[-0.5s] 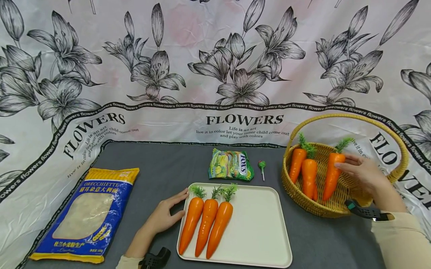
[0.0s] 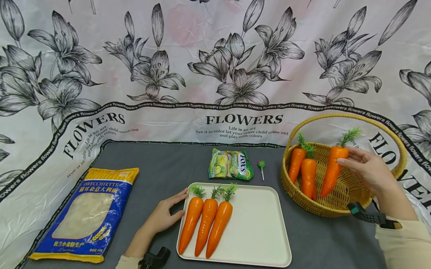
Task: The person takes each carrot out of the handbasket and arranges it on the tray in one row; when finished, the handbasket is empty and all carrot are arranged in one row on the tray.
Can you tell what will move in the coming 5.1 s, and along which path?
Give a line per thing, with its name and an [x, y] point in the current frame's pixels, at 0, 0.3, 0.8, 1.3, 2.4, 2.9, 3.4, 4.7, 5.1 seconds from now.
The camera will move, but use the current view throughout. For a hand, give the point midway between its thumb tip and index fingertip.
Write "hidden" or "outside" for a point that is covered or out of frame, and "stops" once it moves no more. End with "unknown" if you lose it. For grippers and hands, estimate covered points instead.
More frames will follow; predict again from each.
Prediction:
orange carrot with green top: [333, 168] [331, 171] [308, 182] [275, 196] [240, 225] stops
right hand: [342, 153] [337, 157] [317, 165] [283, 178] [243, 204] [241, 205] [240, 206] [261, 193] [276, 185]

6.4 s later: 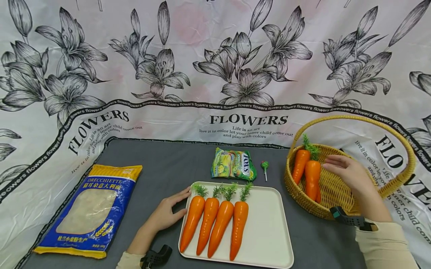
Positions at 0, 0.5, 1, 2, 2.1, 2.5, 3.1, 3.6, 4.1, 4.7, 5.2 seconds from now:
orange carrot with green top: [312, 179] [312, 179] [313, 179] [318, 171] [320, 169] [324, 168] [309, 186] [278, 209] [264, 222] [256, 228] [256, 229]
right hand: [327, 159] [320, 163] [317, 166] [327, 154] [331, 152] [335, 150] [317, 168] [286, 186] [267, 199] [259, 206] [257, 206]

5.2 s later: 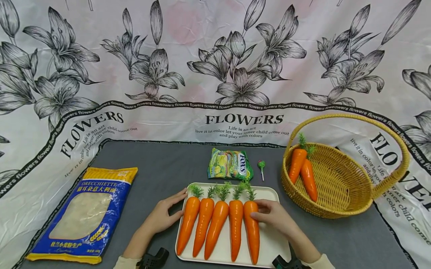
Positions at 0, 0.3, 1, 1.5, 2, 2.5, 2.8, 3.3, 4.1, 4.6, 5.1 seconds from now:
right hand: [254, 206] [253, 203] [258, 204] [266, 197] [288, 186] [312, 165] [318, 151] [313, 148] [302, 153] [300, 155] [298, 157]

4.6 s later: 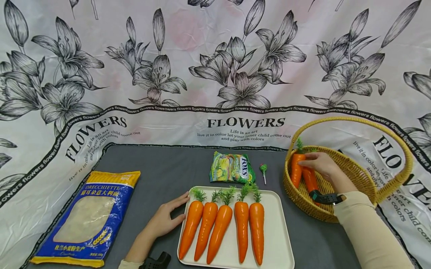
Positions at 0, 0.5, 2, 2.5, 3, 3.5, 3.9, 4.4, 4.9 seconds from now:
orange carrot with green top: [296, 169] [296, 172] [321, 171] [301, 189] [283, 206] [271, 223] [267, 226] stops
right hand: [302, 158] [300, 159] [332, 155] [310, 173] [290, 186] [272, 199] [267, 203] stops

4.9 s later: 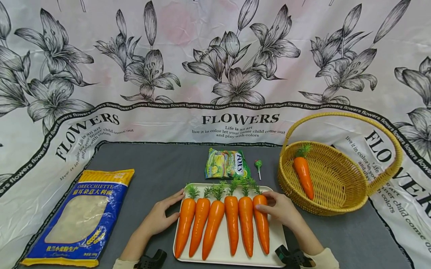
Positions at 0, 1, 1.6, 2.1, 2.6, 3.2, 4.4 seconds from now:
right hand: [261, 200] [283, 184] [316, 170] [324, 153] [311, 156] [300, 161] [314, 151]

